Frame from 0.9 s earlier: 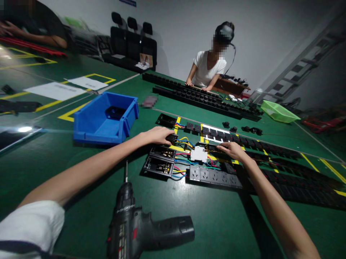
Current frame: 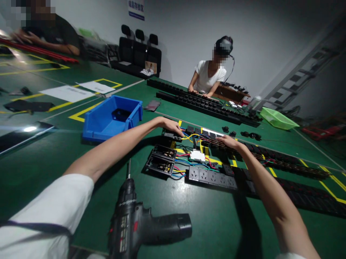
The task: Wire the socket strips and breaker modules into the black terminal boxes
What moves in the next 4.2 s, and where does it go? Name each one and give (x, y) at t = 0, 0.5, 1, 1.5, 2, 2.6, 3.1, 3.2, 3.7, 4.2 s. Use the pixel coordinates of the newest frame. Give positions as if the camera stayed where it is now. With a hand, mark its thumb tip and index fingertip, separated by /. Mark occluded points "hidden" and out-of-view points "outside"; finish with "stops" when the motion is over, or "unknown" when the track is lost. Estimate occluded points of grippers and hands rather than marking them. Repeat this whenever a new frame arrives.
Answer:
black strip of square red-tabbed sockets with wired terminal box: (242, 151) (241, 152) (241, 152) (241, 149) (241, 149) (240, 151) (241, 157) (241, 158) (242, 161) (239, 148)
left hand: (183, 137)/(178, 138) (181, 141)/(178, 137) (180, 142)/(178, 138) (184, 136)/(178, 136) (183, 136)/(177, 135) (181, 136)/(179, 131) (178, 144)/(176, 139) (177, 145)/(176, 140) (174, 144)/(176, 139) (183, 143)/(184, 132)
right hand: (215, 138)/(220, 143) (216, 139)/(219, 143) (216, 140)/(220, 144) (219, 136)/(224, 142) (221, 135)/(226, 142) (221, 138)/(222, 144) (220, 153)/(222, 147) (220, 154)/(221, 147) (219, 154)/(221, 152) (228, 149)/(229, 144)

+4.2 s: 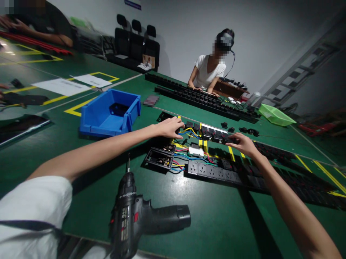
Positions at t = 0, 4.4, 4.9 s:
black strip of square red-tabbed sockets with wired terminal box: (238, 142) (242, 194) (238, 179)
left hand: (183, 138)/(184, 127) (176, 185)/(182, 162) (177, 176)/(181, 156)
right hand: (227, 144)/(228, 140) (285, 187)/(320, 209) unknown

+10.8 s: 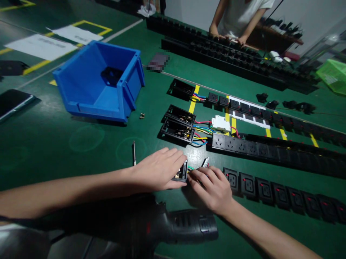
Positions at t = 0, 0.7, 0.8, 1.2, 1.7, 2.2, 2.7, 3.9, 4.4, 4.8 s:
left hand: (185, 183)/(183, 164) (185, 184)/(183, 164) (186, 184)/(183, 165) (185, 183)/(183, 165) (186, 185)/(185, 164) (184, 189)/(186, 160) (165, 179)/(170, 161) (167, 180)/(175, 161) stops
right hand: (194, 182)/(189, 177) (194, 187)/(188, 181) (194, 186)/(188, 181) (193, 188)/(188, 183) (192, 187)/(188, 183) (193, 187)/(188, 181) (193, 185)/(188, 180) (194, 184)/(189, 179) (194, 184)/(189, 180) (193, 185)/(191, 185)

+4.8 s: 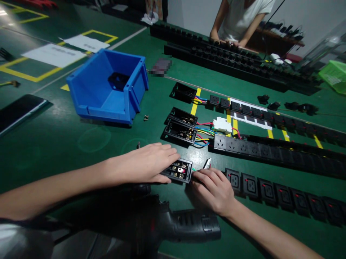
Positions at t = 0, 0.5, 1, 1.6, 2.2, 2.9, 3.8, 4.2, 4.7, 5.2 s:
black strip of square red-tabbed sockets with wired terminal box: (267, 191) (270, 191) (273, 192) (292, 200) (292, 200) (290, 199) (298, 206) (295, 204) stops
left hand: (169, 179)/(177, 162) (170, 179)/(177, 161) (170, 179)/(177, 161) (170, 179)/(178, 160) (171, 179)/(178, 161) (171, 179)/(179, 160) (166, 179)/(176, 154) (161, 178)/(168, 154) stops
right hand: (196, 185)/(194, 185) (194, 187)/(198, 189) (197, 186)/(202, 192) (252, 173)/(257, 175) (233, 177)/(232, 171) (230, 174)/(228, 170) (247, 169)/(238, 166) (236, 181)/(231, 178) (245, 172)/(237, 169) (231, 174)/(224, 171)

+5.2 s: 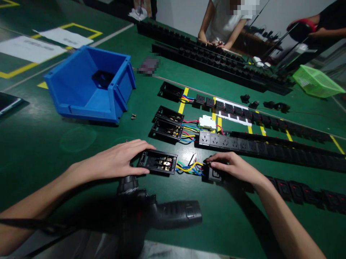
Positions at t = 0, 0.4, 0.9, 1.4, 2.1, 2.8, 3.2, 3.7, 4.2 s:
small brass screws: (134, 116) (134, 116) (134, 116) (134, 116) (138, 120) (142, 123) (123, 121) (96, 94) hidden
left hand: (148, 171)/(155, 150) (148, 171)/(155, 151) (148, 171)/(155, 151) (148, 171)/(155, 151) (139, 124)/(143, 117) (139, 128)/(144, 128) (121, 124)/(123, 118) (97, 96)/(97, 98) (111, 109)/(113, 111)
right hand: (211, 165)/(207, 163) (211, 168)/(208, 167) (210, 167)/(209, 166) (210, 167)/(209, 167) (210, 161)/(208, 166) (210, 159)/(207, 165) stops

